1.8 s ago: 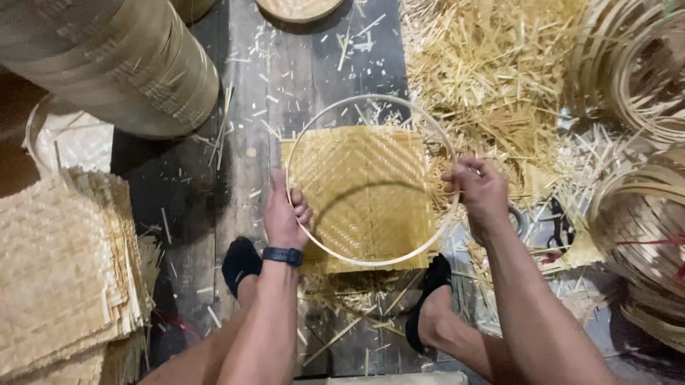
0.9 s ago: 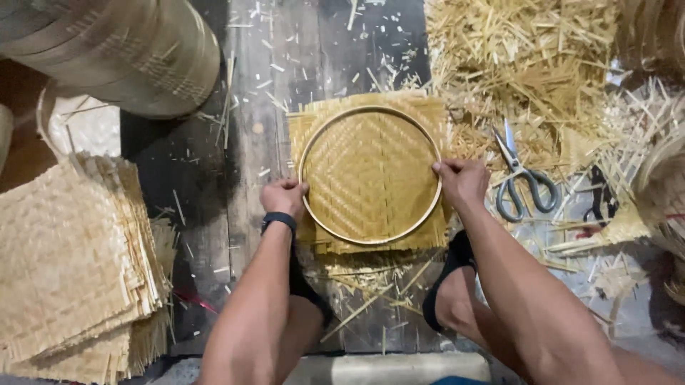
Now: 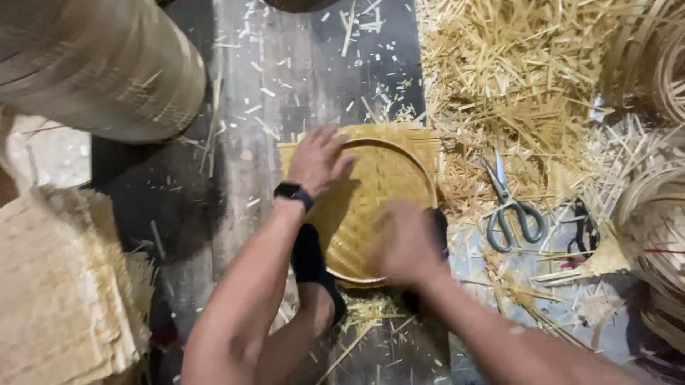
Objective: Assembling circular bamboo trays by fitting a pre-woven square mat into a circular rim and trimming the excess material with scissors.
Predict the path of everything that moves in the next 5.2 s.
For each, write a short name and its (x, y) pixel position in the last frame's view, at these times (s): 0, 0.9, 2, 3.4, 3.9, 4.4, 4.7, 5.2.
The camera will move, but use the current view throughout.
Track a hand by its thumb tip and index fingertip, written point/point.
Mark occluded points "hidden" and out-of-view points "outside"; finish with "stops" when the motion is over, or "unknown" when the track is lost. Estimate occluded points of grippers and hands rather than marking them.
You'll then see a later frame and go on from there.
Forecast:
circular bamboo rim: (366, 211) (366, 205) (349, 204) (386, 230) (388, 208) (386, 213) (388, 212) (387, 220)
golden woven bamboo mat: (364, 205) (366, 203) (349, 202) (386, 230) (391, 209) (389, 216) (391, 214) (386, 225)
round wooden mold with handle: hidden hidden hidden (387, 230) (388, 208) (386, 213) (389, 212) (387, 220)
gray-handled scissors: (508, 205) (508, 205) (508, 205) (508, 205) (497, 221) (459, 203) (448, 190) (465, 209)
left hand: (347, 155)/(341, 138) (358, 130)/(351, 144) (271, 154)/(279, 162) (342, 191)/(312, 182) (426, 215)/(401, 177) (422, 227)/(408, 181) (420, 235)/(410, 184) (408, 252)/(415, 200)
right hand: (379, 237)/(381, 218) (383, 127)/(384, 134) (437, 136)/(443, 144) (493, 218)/(495, 214) (486, 248)/(492, 238) (462, 215)/(474, 208) (456, 203)/(459, 196) (469, 215)/(475, 207)

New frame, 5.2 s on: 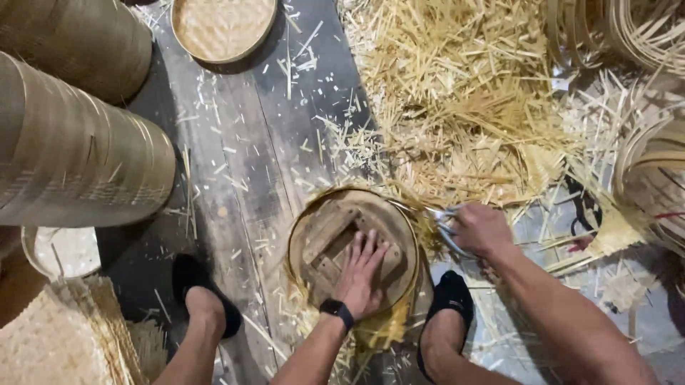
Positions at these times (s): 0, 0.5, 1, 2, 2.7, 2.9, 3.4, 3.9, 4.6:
circular bamboo rim: (353, 255) (352, 258) (356, 251) (351, 260) (350, 264) (352, 264) (350, 259) (356, 264) (356, 268)
round wooden mold with handle: (353, 255) (352, 258) (355, 251) (351, 261) (350, 264) (352, 264) (350, 259) (356, 264) (356, 268)
gray-handled scissors: (444, 221) (438, 220) (426, 204) (400, 206) (424, 215) (421, 212) (401, 208) (408, 213) (425, 224)
left hand: (383, 282)/(378, 229) (398, 268)/(359, 234) (395, 295)/(370, 244) (383, 262)/(346, 223) (385, 290)/(363, 238) (379, 301)/(372, 245) (394, 254)/(347, 238) (395, 286)/(359, 246) (362, 293)/(370, 262)
right hand: (449, 227)/(456, 216) (449, 234)/(456, 219) (458, 212)/(457, 207) (411, 222)/(430, 202) (434, 226)/(444, 211) (425, 222)/(444, 210) (407, 221)/(424, 201) (417, 221)/(437, 216) (442, 239)/(451, 212)

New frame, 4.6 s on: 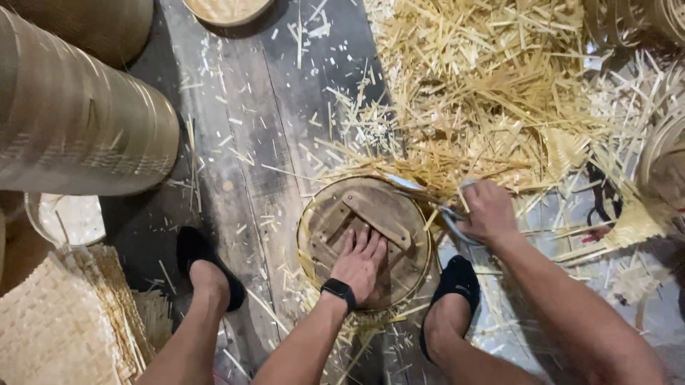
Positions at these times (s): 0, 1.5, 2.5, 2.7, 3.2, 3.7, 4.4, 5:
circular bamboo rim: (365, 244) (370, 254) (360, 249) (375, 225) (370, 220) (367, 197) (329, 207) (360, 163)
golden woven bamboo mat: (365, 244) hidden hidden hidden hidden (363, 195) (329, 209) (360, 165)
round wooden mold with handle: (365, 244) (377, 254) (358, 250) (373, 226) (368, 221) (383, 217) (283, 234) (283, 234)
gray-handled scissors: (439, 202) (507, 179) stops
left hand: (371, 268)/(380, 238) (405, 198)/(400, 192) (301, 272)/(301, 273) (323, 258)/(324, 261) (347, 274)/(343, 266) (342, 247)/(321, 223) (247, 191)/(248, 182) (353, 250)/(362, 231)
right hand: (455, 218)/(466, 191) (427, 238)/(433, 241) (416, 270)/(422, 266) (433, 246)/(436, 241) (430, 236)/(440, 232) (419, 185)/(384, 181) (455, 229)/(424, 237) (442, 245)/(443, 250)

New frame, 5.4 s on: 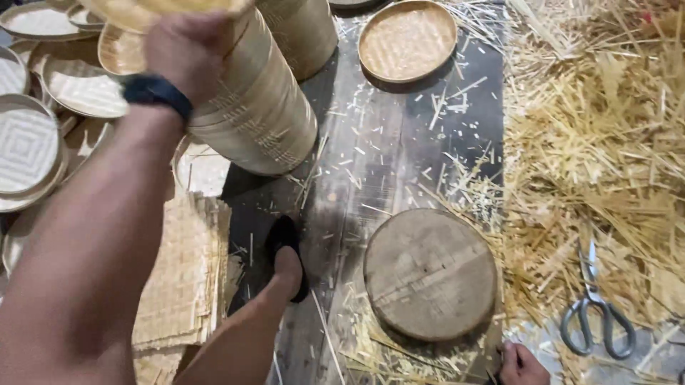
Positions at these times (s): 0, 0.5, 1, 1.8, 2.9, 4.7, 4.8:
circular bamboo rim: (166, 11) (143, 25) (131, 44) hidden hidden hidden hidden
golden woven bamboo mat: (166, 9) (145, 20) (125, 42) hidden hidden hidden hidden
pale woven bamboo mat: (171, 267) (171, 267) (171, 267) (238, 226) (424, 267) (443, 248) (443, 248)
left hand: (219, 33)/(227, 21) (167, 61)/(169, 42) (232, 258)/(173, 241) (234, 288)/(227, 284) (363, 271)/(360, 272) unknown
right hand: (506, 344)/(506, 343) (508, 343)/(501, 348) (503, 336)/(500, 340) (504, 338)/(502, 342) (422, 302)/(426, 267) unknown

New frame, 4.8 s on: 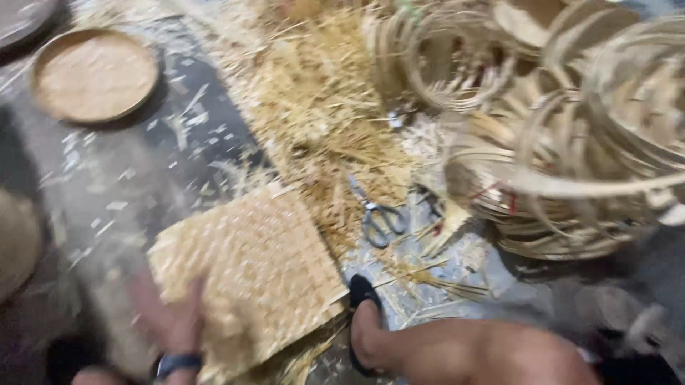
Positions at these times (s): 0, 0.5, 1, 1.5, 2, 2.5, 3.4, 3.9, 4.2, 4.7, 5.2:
pale woven bamboo mat: (248, 276) (248, 276) (248, 276) (248, 276) (248, 276) (248, 276) (248, 276) (248, 276) (240, 255) (246, 260) (258, 269)
circular bamboo rim: (610, 184) (329, 277) (347, 317) (234, 234) (269, 269) (248, 266) (255, 272) (254, 272) (254, 265) (253, 266) (262, 273)
left hand: (202, 282)/(160, 279) (217, 249)/(249, 249) (202, 272)/(249, 313) (145, 289)/(175, 284) (159, 272)/(172, 288) (182, 303)/(178, 306) (196, 310)/(188, 308) (190, 309)/(182, 312) (224, 222)/(216, 212) (227, 216)/(231, 218) (234, 217)/(231, 237)
right hand: (662, 123)/(643, 127) (271, 253)/(278, 194) (265, 283)/(281, 277) (315, 172)/(314, 172) (316, 187)/(315, 204) (302, 236)/(306, 228) (304, 238)/(308, 234) (306, 240)/(307, 236) (246, 342)/(232, 299) (232, 211)/(231, 199) (274, 214)/(282, 228)

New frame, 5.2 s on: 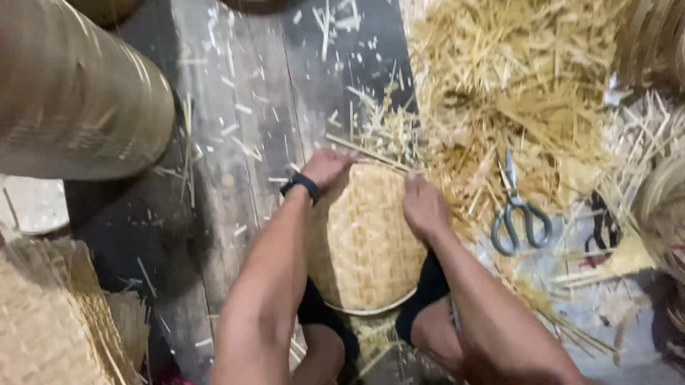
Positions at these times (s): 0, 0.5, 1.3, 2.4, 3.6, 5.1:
gray-handled scissors: (516, 205) (516, 205) (516, 205) (503, 204) (456, 223) (455, 213)
pale woven bamboo mat: (366, 235) (360, 241) (350, 208) (375, 257) (370, 255) (370, 255)
circular bamboo rim: (366, 237) (360, 243) (350, 211) (375, 257) (370, 255) (369, 256)
left hand: (356, 159)/(343, 177) (314, 168)/(305, 188) (253, 213)/(257, 218) (398, 235)/(348, 220) (409, 279)/(408, 230) (414, 287)/(381, 240)
right hand: (410, 179)/(409, 196) (414, 170)/(411, 193) (485, 244)/(488, 245) (507, 237)/(532, 221) (462, 240)/(482, 221) (465, 235)/(486, 212)

